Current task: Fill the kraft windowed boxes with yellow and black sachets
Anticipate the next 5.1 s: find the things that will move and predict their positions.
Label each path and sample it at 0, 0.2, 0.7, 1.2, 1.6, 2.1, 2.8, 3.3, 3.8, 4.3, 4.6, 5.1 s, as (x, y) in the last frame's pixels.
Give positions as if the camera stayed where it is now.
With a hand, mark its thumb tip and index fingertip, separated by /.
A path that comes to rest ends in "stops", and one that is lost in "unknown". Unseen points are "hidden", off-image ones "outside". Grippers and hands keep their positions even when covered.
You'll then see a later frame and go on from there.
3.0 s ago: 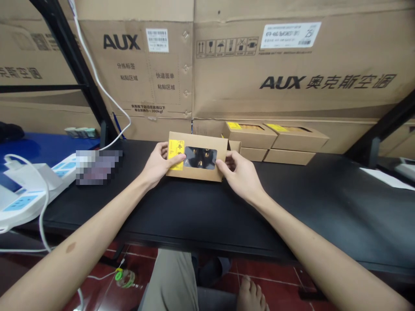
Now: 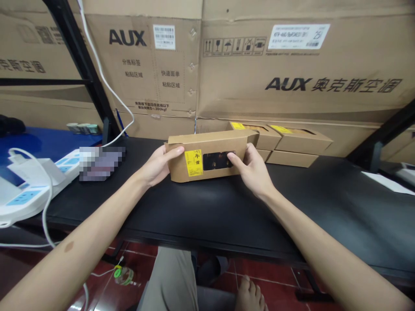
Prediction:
kraft windowed box with two-character yellow label: (213, 156) (214, 156) (270, 135) (262, 132) (251, 133) (250, 132) (266, 106) (282, 104) (302, 80) (259, 125) (260, 130) (279, 125)
bunch of black sachets: (217, 161) (218, 159) (269, 140) (262, 138) (250, 141) (249, 143) (224, 165) (237, 175) stops
left hand: (186, 148)/(192, 144) (188, 147)/(192, 145) (232, 158)/(228, 153) (232, 161)/(224, 150) (226, 161)/(220, 149) (226, 161)/(222, 149) (227, 149)/(219, 136) (235, 149)/(226, 139) (242, 156)/(236, 147) (229, 145)/(225, 132) (229, 150)/(228, 142) (232, 150)/(222, 141)
right hand: (228, 153)/(232, 152) (231, 149)/(234, 147) (266, 123)/(283, 114) (257, 116)/(259, 110) (236, 124)/(252, 127) (227, 131)/(239, 142) (244, 95)/(249, 123) (252, 90)/(256, 106) (300, 63)/(323, 57) (277, 98)/(270, 101) (276, 100)/(269, 104) (302, 103)/(304, 104)

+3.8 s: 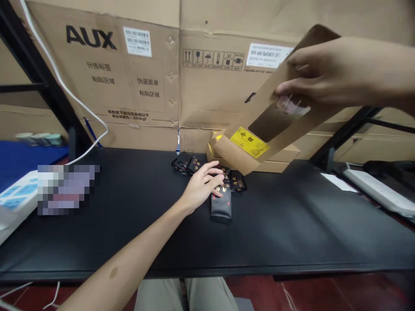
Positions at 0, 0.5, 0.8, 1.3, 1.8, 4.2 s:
kraft windowed box with two-character yellow label: (276, 108) (250, 147) (255, 154) (272, 149) (351, 162) (137, 164)
bunch of black sachets: (217, 186) (217, 186) (217, 186) (217, 186) (222, 193) (212, 194)
left hand: (225, 175)/(219, 162) (212, 167)/(208, 149) (212, 172)/(211, 159) (215, 169)/(205, 156) (203, 173)/(201, 163) (118, 164)/(103, 158)
right hand: (274, 92)/(293, 92) (255, 125)/(249, 122) (254, 129)/(248, 127) (276, 131)/(278, 129) (301, 146)/(300, 138) (175, 173)/(181, 158)

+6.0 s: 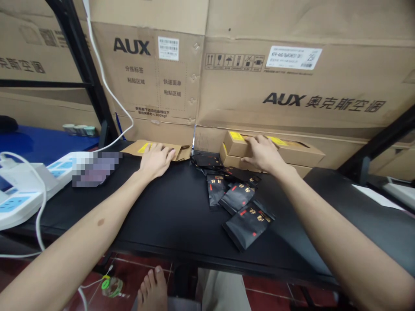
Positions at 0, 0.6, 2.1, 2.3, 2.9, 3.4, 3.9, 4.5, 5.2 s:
kraft windowed box with four-character yellow label: (248, 143) (244, 141) (210, 154) (208, 152) (216, 155) (223, 152) (222, 155) (224, 154) (224, 152)
bunch of yellow sachets: (251, 139) (249, 138) (214, 155) (211, 153) (219, 158) (225, 156) stops
left hand: (174, 151)/(172, 152) (213, 147)/(205, 143) (199, 149)/(195, 147) (198, 148)/(192, 145) (202, 151)/(184, 145) (202, 156)/(196, 143) (203, 160)/(191, 146) (205, 160)/(198, 148) (204, 158)/(189, 146)
right hand: (243, 157)/(245, 139) (240, 159)/(238, 150) (251, 151)/(247, 145) (258, 152)/(257, 142) (233, 157)/(236, 156) (239, 155)/(242, 154) (239, 155)/(242, 155) (242, 155)/(246, 158) (242, 156)/(246, 158)

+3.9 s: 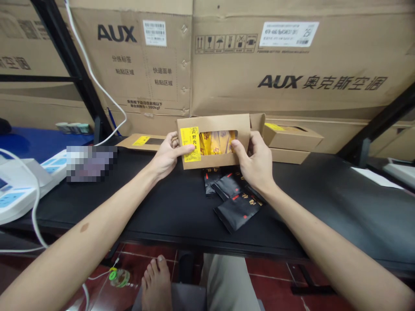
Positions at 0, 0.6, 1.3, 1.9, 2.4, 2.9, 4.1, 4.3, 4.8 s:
kraft windowed box with four-character yellow label: (215, 141) (217, 140) (217, 138) (222, 137) (223, 133) (241, 105) (216, 97) (201, 118) (189, 123)
bunch of yellow sachets: (218, 143) (219, 143) (218, 142) (223, 139) (223, 135) (235, 115) (212, 163) stops
left hand: (195, 147)/(184, 135) (198, 147)/(191, 136) (196, 145)/(182, 135) (184, 133)/(182, 130) (192, 132)/(189, 112) (214, 142)/(214, 130) (192, 121)/(199, 128) (183, 125)/(184, 124) (172, 130)/(174, 122)
right hand: (232, 140)/(235, 140) (234, 139)/(239, 143) (235, 140)/(239, 143) (240, 135)/(245, 141) (244, 133)/(248, 137) (250, 75)/(275, 88) (237, 90)/(238, 86) (211, 125)/(220, 104) (223, 120)/(232, 103)

